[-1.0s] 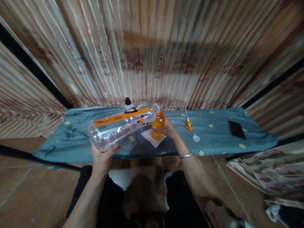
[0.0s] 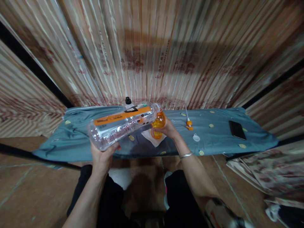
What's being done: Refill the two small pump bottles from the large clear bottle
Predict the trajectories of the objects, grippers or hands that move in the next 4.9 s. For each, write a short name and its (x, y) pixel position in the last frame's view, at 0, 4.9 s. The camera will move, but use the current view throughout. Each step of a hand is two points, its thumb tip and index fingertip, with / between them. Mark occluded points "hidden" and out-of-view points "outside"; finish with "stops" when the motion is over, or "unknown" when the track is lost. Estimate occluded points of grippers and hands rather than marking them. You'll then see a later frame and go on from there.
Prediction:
large clear bottle with orange label: (123, 126) (130, 126)
left hand: (120, 141)/(105, 132) (124, 141)/(114, 134)

